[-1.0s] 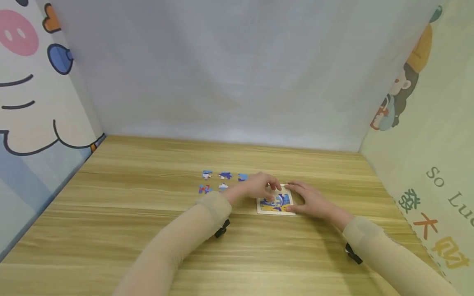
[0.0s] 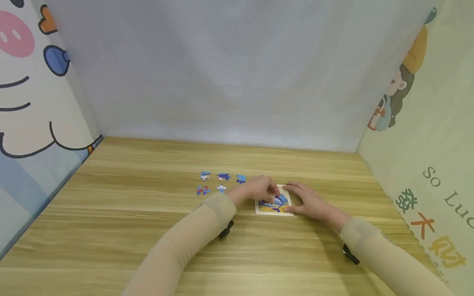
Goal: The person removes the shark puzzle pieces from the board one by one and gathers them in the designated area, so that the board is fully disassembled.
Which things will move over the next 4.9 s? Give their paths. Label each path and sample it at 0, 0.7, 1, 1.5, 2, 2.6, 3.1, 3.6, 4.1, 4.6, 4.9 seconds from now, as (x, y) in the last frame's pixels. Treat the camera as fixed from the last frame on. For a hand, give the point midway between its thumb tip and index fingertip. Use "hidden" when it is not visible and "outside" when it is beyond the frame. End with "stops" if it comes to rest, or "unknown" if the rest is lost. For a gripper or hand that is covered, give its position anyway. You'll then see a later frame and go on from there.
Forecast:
blue and white shark puzzle piece: (282, 198) (282, 201) (281, 199) (277, 194) (265, 190) (246, 189) (240, 193) (241, 193) hidden hidden hidden
left hand: (271, 197) (274, 198) (273, 196) (271, 189) (262, 182) (247, 183) (243, 186) (246, 185) (257, 193) (259, 202) (259, 202)

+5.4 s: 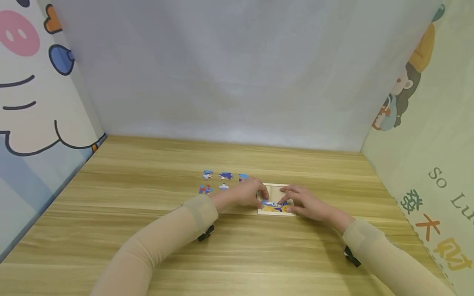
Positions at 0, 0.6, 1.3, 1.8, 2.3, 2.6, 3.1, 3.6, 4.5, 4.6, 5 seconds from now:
blue and yellow corner puzzle piece: (267, 206) (267, 205) (257, 191) (235, 191) (208, 199) (202, 204) stops
left hand: (261, 201) (263, 197) (253, 184) (231, 183) (207, 190) (202, 195) (201, 196) (216, 184) (262, 191) (264, 193) (267, 201)

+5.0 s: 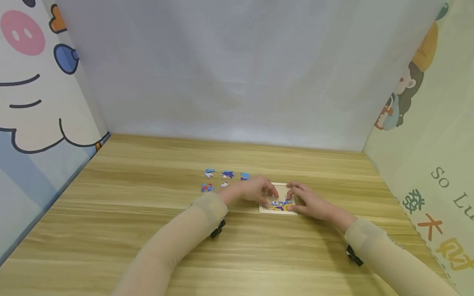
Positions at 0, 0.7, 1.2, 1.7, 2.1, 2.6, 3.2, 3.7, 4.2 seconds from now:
blue and yellow shark-fin edge puzzle piece: (278, 206) (277, 206) (279, 206) (279, 205) (276, 198) (256, 193) (232, 199) (225, 205) (223, 206)
left hand: (269, 199) (268, 202) (269, 200) (272, 197) (267, 191) (249, 186) (227, 192) (220, 197) (220, 198)

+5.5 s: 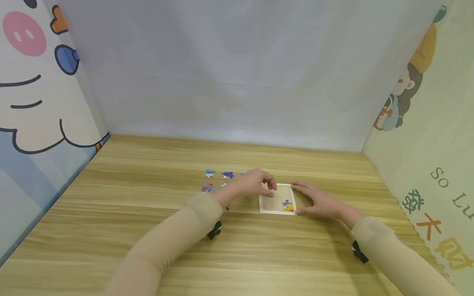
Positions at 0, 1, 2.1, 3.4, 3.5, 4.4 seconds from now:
yellow and blue corner puzzle piece with orange mark: (288, 206) (288, 206) (290, 206) (272, 189) (268, 189) (246, 205)
left hand: (269, 190) (277, 200) (282, 199) (264, 183) (260, 184) (241, 197)

